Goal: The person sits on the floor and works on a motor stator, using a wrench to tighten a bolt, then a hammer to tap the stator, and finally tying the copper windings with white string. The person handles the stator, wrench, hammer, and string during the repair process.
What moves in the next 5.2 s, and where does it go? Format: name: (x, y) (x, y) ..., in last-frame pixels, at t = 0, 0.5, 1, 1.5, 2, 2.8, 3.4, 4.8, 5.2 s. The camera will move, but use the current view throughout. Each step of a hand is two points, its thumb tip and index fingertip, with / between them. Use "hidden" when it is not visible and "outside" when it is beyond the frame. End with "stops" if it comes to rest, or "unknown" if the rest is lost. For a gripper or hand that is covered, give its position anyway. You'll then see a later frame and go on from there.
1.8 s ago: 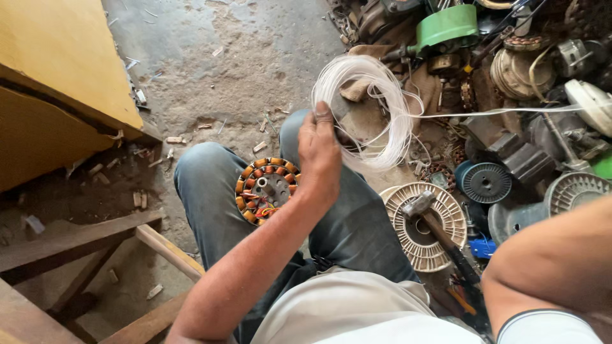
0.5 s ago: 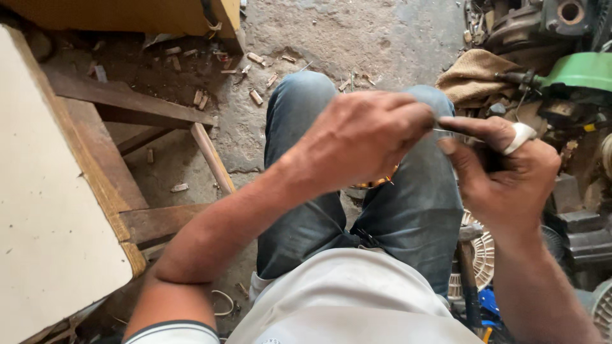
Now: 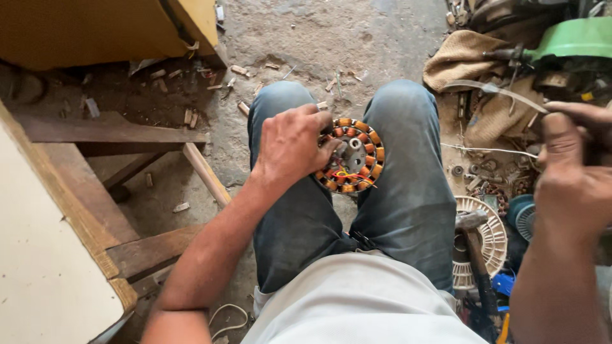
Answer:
length of white string: (497, 91) (502, 116) (458, 128) (402, 112) (404, 112) (382, 112) (369, 118) hidden (365, 124)
left hand: (337, 143)/(325, 128) (352, 160)/(359, 136) (364, 142)/(358, 128) (362, 143)/(346, 112) (359, 202)/(345, 165) (338, 185)/(326, 140) (344, 195)/(324, 135) stops
right hand: (554, 123)/(555, 112) (558, 129)/(562, 127) (521, 124)/(515, 124) (474, 103)/(451, 95) (479, 106)/(459, 98) (438, 115)/(409, 97) (400, 124)/(379, 112) (359, 142)/(348, 131) (382, 118)/(368, 110)

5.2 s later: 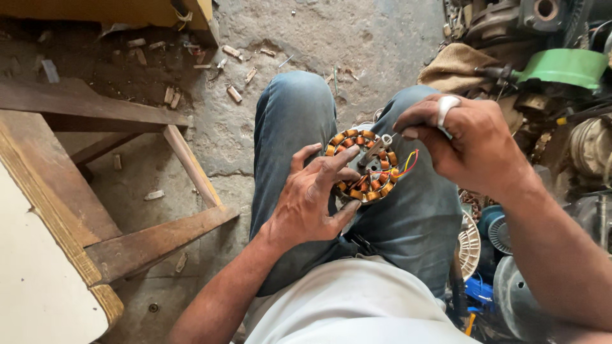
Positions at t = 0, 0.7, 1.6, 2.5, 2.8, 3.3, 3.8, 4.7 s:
round motor stator with copper windings: (362, 166) (366, 162) (380, 166) (372, 169) (368, 168) stops
length of white string: (393, 136) hidden hidden (378, 145) (375, 141) (374, 140) (382, 139) (357, 156)
left hand: (356, 205)/(353, 145) (354, 190)/(352, 142) (366, 164)/(370, 145) (351, 164)/(366, 142) (357, 163)/(363, 145) (348, 158)/(357, 142) (344, 162)/(360, 133) (339, 171)/(338, 161)
right hand: (411, 132)/(399, 122) (395, 135)/(390, 125) (390, 142)/(387, 135) (387, 144)/(386, 136) (387, 143)/(382, 137) (383, 145)/(381, 134) (393, 144)/(386, 131) (399, 151)/(388, 143)

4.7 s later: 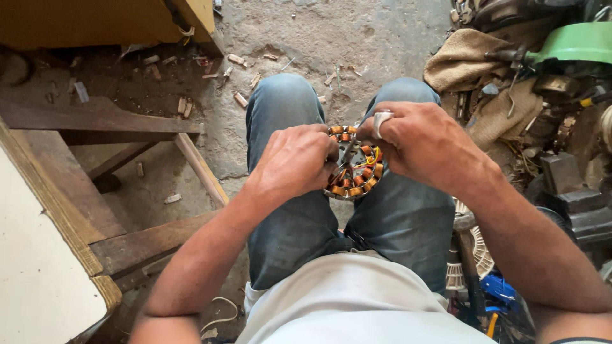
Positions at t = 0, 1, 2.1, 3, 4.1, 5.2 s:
length of white string: (344, 153) (351, 163) (408, 127) (413, 124) (415, 128) (418, 131)
left hand: (329, 168)/(328, 158) (315, 199)/(316, 182) (374, 159)/(379, 151) (390, 176)/(385, 153) (391, 178)/(387, 137) (395, 176)/(377, 155)
right hand: (384, 145)/(372, 138) (391, 137)/(385, 125) (407, 178)/(392, 165) (402, 175)/(396, 164) (402, 177)/(398, 171) (401, 170)/(397, 173)

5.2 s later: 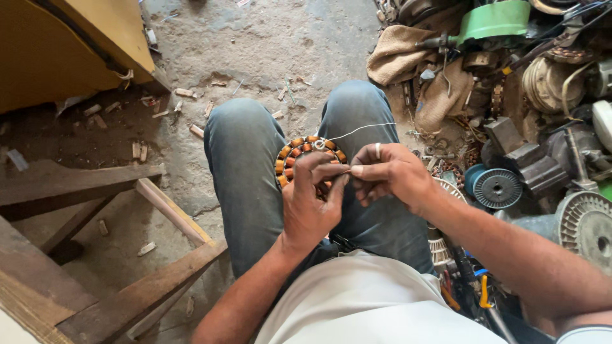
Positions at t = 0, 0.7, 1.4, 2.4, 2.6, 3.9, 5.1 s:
left hand: (347, 174)/(325, 157) (345, 177)/(320, 144) (351, 180)/(326, 154) (341, 174)/(338, 164) (336, 169)/(338, 162) (327, 181)/(324, 173) (320, 187)/(317, 184)
right hand: (354, 167)/(351, 170) (356, 178)/(356, 169) (360, 174)/(348, 165) (355, 170)/(351, 164) (353, 173)/(350, 165) (342, 176)/(339, 172) (335, 184)/(330, 179)

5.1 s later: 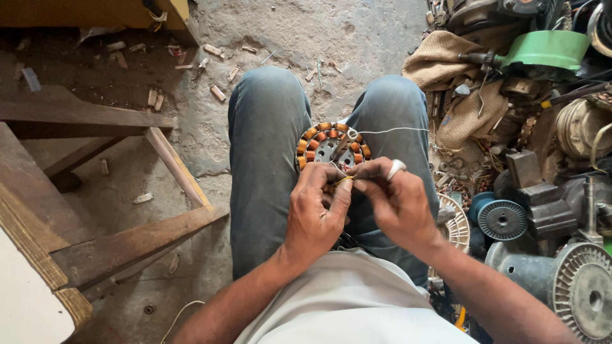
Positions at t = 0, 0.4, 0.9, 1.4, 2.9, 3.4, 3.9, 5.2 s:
length of white string: (390, 130) (385, 132) (385, 134) (389, 132) (410, 127) (400, 130) (427, 159) (400, 134)
left hand: (347, 182)/(343, 179) (336, 183)/(330, 179) (332, 187)/(328, 183) (338, 185)/(335, 181) (343, 187)/(340, 181) (336, 185)/(337, 180) (347, 190)/(343, 187) (333, 176)/(330, 172)
right hand: (360, 183)/(357, 177) (352, 182)/(341, 164) (348, 186)/(339, 166) (352, 180)/(350, 175) (353, 192)/(352, 173) (363, 190)/(354, 183) (360, 188)/(358, 165) (353, 178)/(346, 172)

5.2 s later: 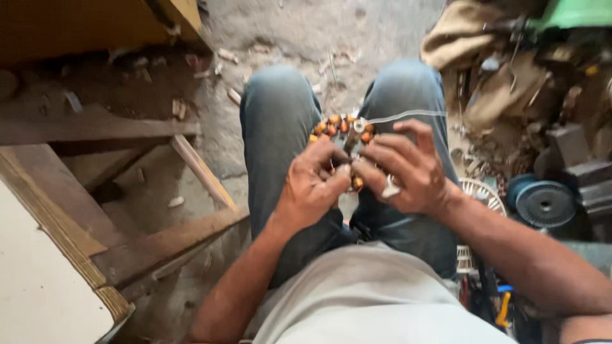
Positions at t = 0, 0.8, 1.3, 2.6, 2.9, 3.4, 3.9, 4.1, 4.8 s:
length of white string: (404, 115) (403, 105) (391, 116) (408, 97) (408, 97) (436, 97) (436, 88) (435, 82) (433, 67)
left hand: (347, 166)/(344, 162) (346, 161)/(346, 160) (344, 162)/(346, 166) (342, 150)/(342, 132) (368, 108)/(364, 84) (382, 106)/(378, 109) (380, 95)/(380, 101) (381, 87)/(380, 93) (392, 73)/(390, 77)
right hand: (368, 166)/(360, 161) (372, 164)/(359, 156) (367, 170)/(354, 165) (394, 161)/(362, 146) (384, 157)/(378, 145) (364, 167)/(382, 151) (390, 157)/(394, 148) (391, 156)/(397, 141) (377, 156)/(376, 147)

